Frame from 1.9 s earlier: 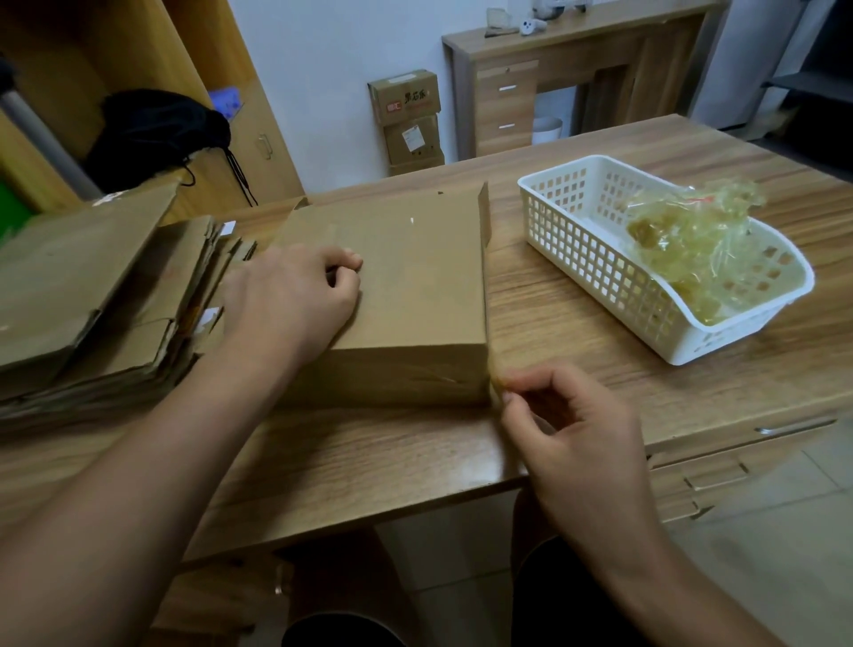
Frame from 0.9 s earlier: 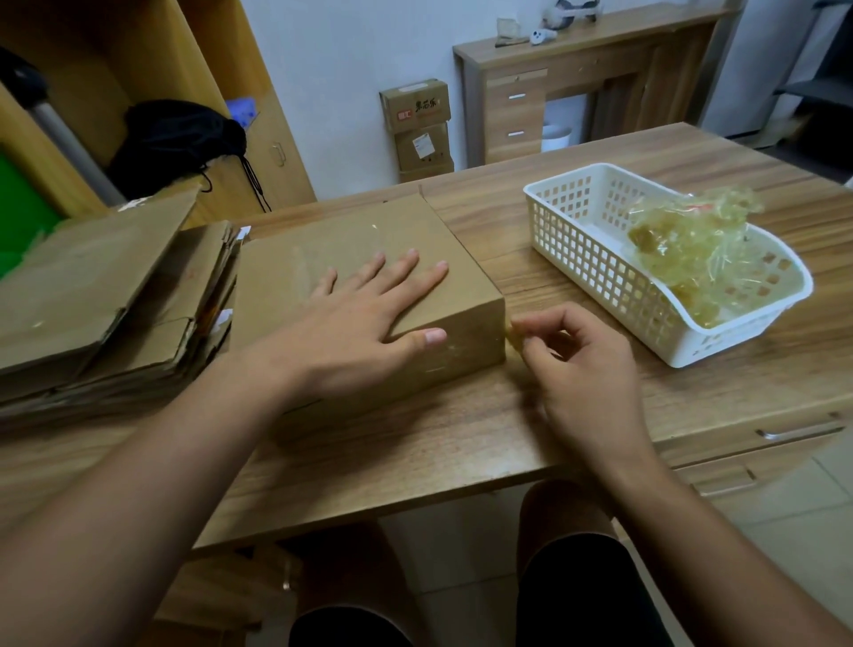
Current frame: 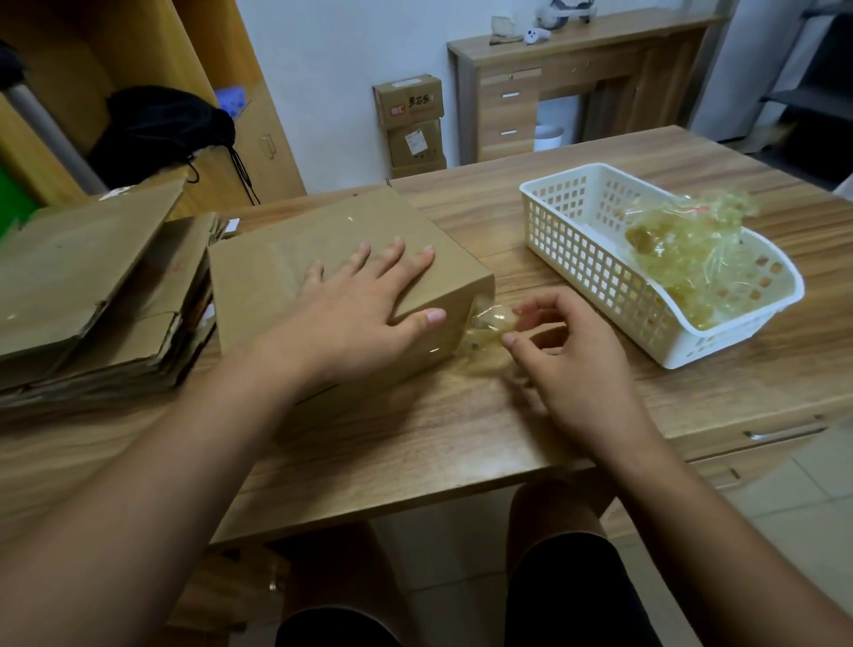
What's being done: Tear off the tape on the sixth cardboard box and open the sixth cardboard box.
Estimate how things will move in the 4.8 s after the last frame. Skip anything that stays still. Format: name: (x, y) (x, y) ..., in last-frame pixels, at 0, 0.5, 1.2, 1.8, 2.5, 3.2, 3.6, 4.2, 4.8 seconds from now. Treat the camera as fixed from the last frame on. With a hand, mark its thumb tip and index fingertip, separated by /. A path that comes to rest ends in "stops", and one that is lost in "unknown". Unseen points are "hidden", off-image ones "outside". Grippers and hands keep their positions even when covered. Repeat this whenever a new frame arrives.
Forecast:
yellowish strip of packing tape: (488, 327) (476, 316) (495, 315) (435, 353) (448, 331) (453, 355) (426, 415) (440, 347) (437, 368)
left hand: (439, 306)/(433, 244) (445, 298)/(428, 237) (410, 301)/(420, 254) (417, 301)/(427, 253) (415, 297)/(420, 251) (432, 284)/(427, 244) (435, 281)/(427, 243) (436, 278)/(425, 241) (440, 277)/(427, 241)
right hand: (504, 334)/(516, 314) (453, 323)/(486, 294) (509, 313)/(498, 307) (450, 378)/(421, 374) (461, 319)/(471, 322) (465, 355)/(449, 348) (440, 418)/(412, 415) (436, 342)/(450, 323) (464, 372)/(438, 357)

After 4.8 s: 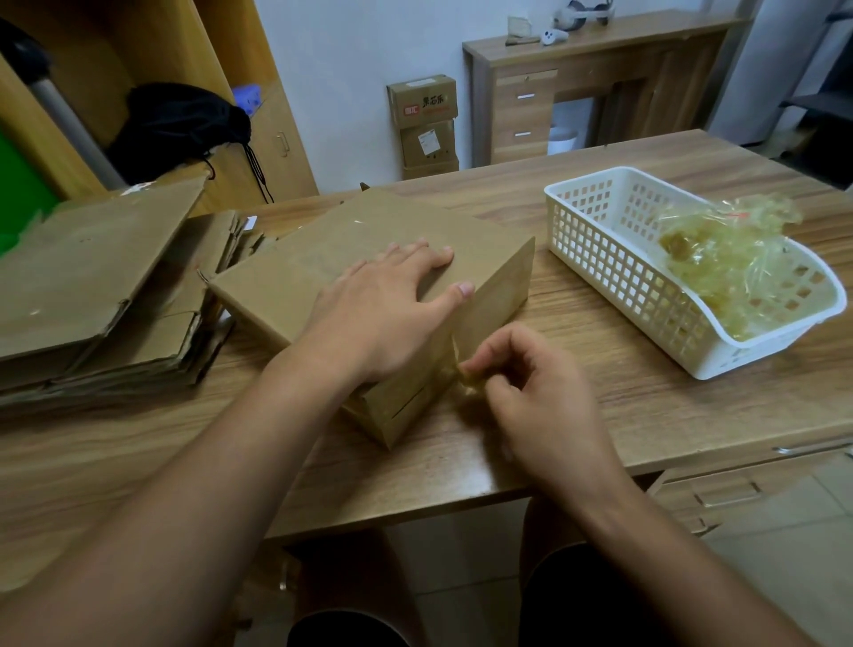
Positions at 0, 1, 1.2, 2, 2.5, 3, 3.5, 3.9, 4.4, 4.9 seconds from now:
yellowish strip of packing tape: (464, 374) (443, 385) (447, 378) (489, 381) (475, 417) (481, 395) (486, 377) (497, 364) (509, 385) (435, 422)
left hand: (468, 280)/(452, 243) (469, 280)/(452, 242) (467, 272)/(448, 244) (422, 282)/(434, 254) (413, 284)/(438, 259) (420, 284)/(434, 254) (419, 282)/(434, 252) (422, 282)/(435, 255) (425, 280)/(445, 255) (439, 277)/(445, 248)
right hand: (490, 378)/(466, 363) (459, 349)/(467, 350) (425, 391)/(447, 358) (509, 385)/(481, 366) (497, 428)/(463, 423) (481, 386)/(491, 363) (483, 351)/(506, 325) (486, 374)/(480, 344) (520, 387)/(497, 366) (485, 445)/(436, 427)

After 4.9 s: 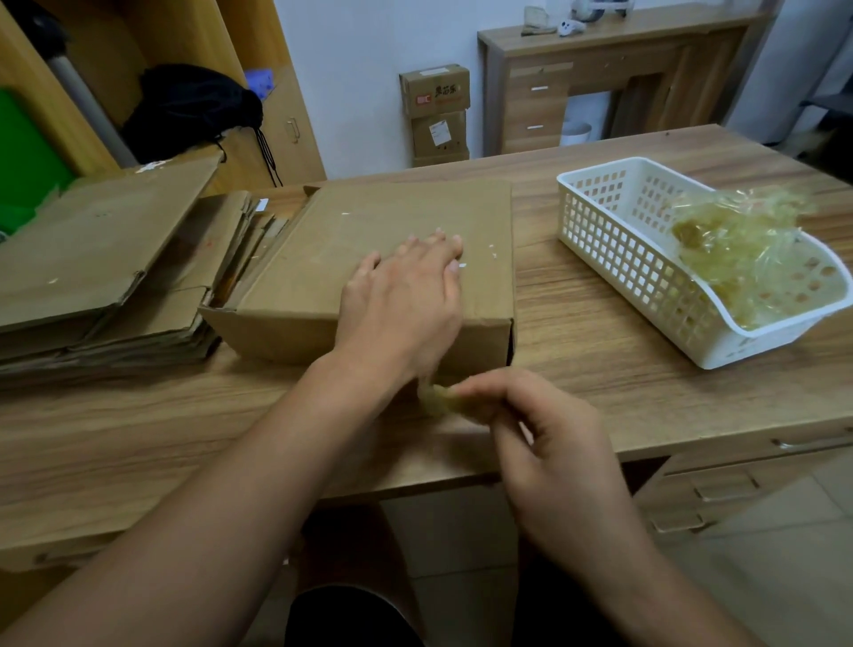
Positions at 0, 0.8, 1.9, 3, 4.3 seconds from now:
yellowish strip of packing tape: (443, 398) (458, 362) (418, 384) (427, 354) (385, 420)
left hand: (450, 258)/(456, 231) (469, 242)/(450, 245) (451, 290)/(456, 241) (462, 282)/(463, 235) (466, 284)/(463, 238)
right hand: (491, 423)/(444, 402) (446, 383)/(462, 325) (443, 405)/(421, 388) (413, 375)/(442, 320) (423, 427)/(373, 418)

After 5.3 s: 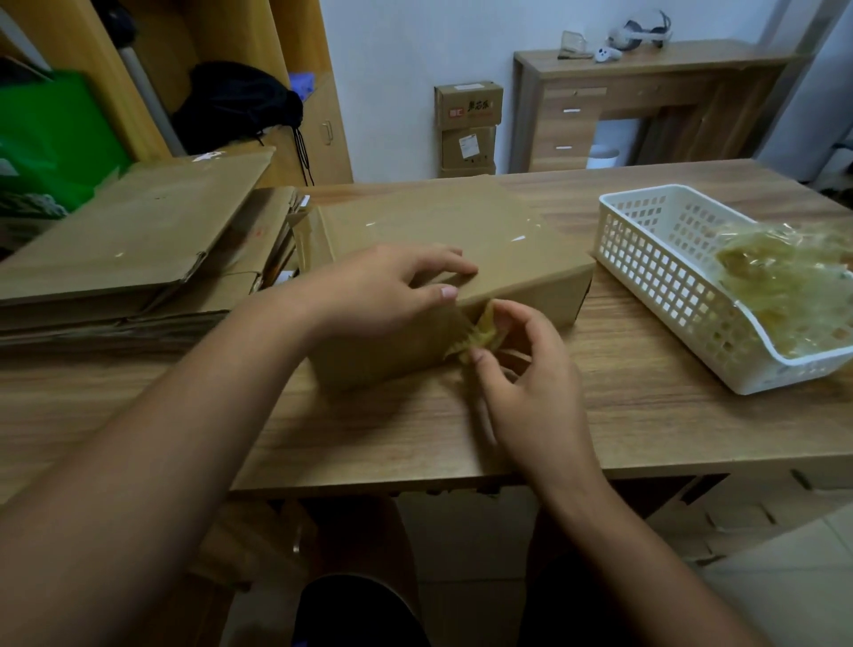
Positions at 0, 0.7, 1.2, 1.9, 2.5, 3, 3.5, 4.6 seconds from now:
brown cardboard box: (437, 269) (442, 269) (444, 268) (445, 267) (443, 268) (445, 259) (462, 274) (469, 283)
yellowish strip of packing tape: (477, 337) (477, 347) (441, 383) (454, 334) (449, 344) (410, 392) (802, 168) (788, 259)
left hand: (457, 288)/(481, 262) (449, 281)/(476, 259) (449, 281)/(478, 261) (451, 281)/(476, 259) (449, 280)/(476, 259) (462, 292)/(476, 263) (447, 349)/(481, 275) (374, 347)/(441, 302)
right hand: (473, 348)/(488, 300) (488, 354)/(469, 326) (457, 387)/(432, 373) (444, 347)/(467, 330) (442, 359)/(438, 342) (422, 405)/(413, 382) (790, 195)/(814, 140) (805, 260)/(772, 220)

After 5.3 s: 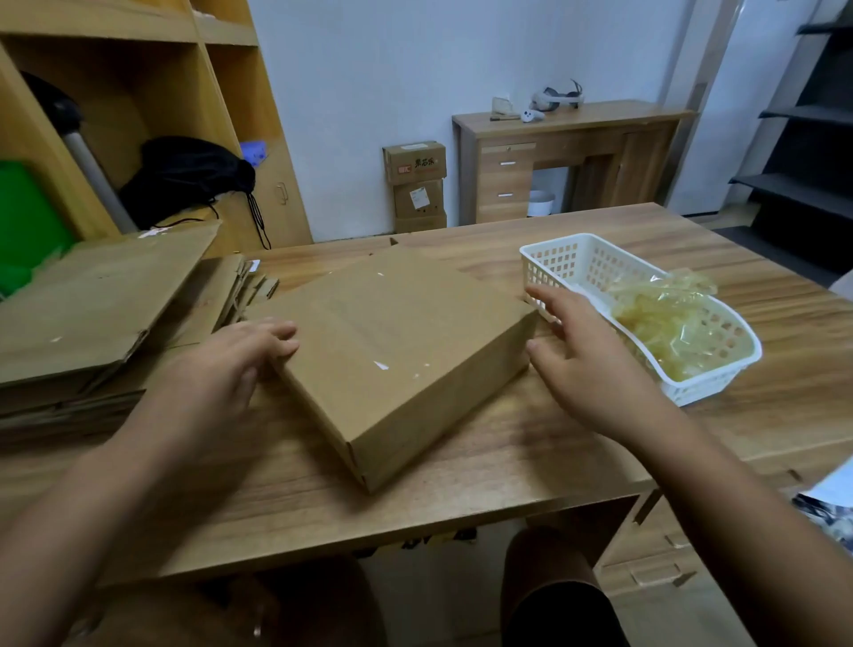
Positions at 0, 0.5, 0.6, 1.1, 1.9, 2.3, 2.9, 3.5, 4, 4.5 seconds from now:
brown cardboard box: (393, 350) (397, 343) (397, 344) (397, 342) (405, 342) (411, 340) (403, 336) (402, 337) (393, 328) (394, 323)
left hand: (249, 375)/(294, 349) (374, 484)/(387, 369) (362, 490)/(382, 367) (348, 462)/(370, 364) (353, 453)/(371, 350) (363, 440)/(370, 344) (345, 406)/(299, 350) (338, 389)/(301, 359) (398, 367)/(406, 317) (411, 353)/(413, 323)
right hand: (531, 343)/(524, 288) (538, 367)/(512, 325) (537, 370)/(508, 325) (538, 383)/(504, 330) (535, 383)/(533, 351) (547, 396)/(536, 366) (535, 375)/(528, 372) (525, 370)/(526, 372) (530, 394)/(513, 380) (516, 392)/(497, 368)

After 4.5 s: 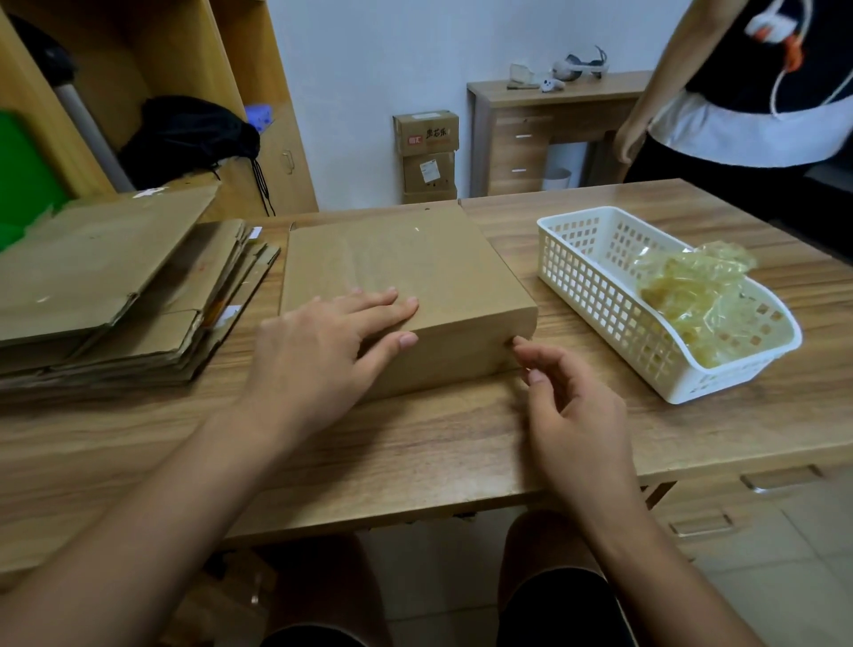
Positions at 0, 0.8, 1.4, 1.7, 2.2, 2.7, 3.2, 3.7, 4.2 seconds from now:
brown cardboard box: (400, 293) (395, 293) (408, 253) (410, 244) (377, 253) (365, 236) (354, 237) stops
left hand: (418, 326)/(421, 294) (407, 325)/(415, 299) (350, 317)/(349, 268) (367, 341)/(318, 239) (351, 182)/(364, 112) (341, 198)/(342, 169) (335, 199)/(339, 168) (334, 202)/(338, 172) (336, 201)/(338, 178)
right hand: (529, 373)/(511, 345) (518, 363)/(518, 318) (554, 260)/(566, 180) (531, 212)/(539, 126) (440, 200)/(456, 109) (448, 104)/(408, 90) (418, 79)/(383, 84) (404, 85)/(376, 90) (394, 95)/(379, 95)

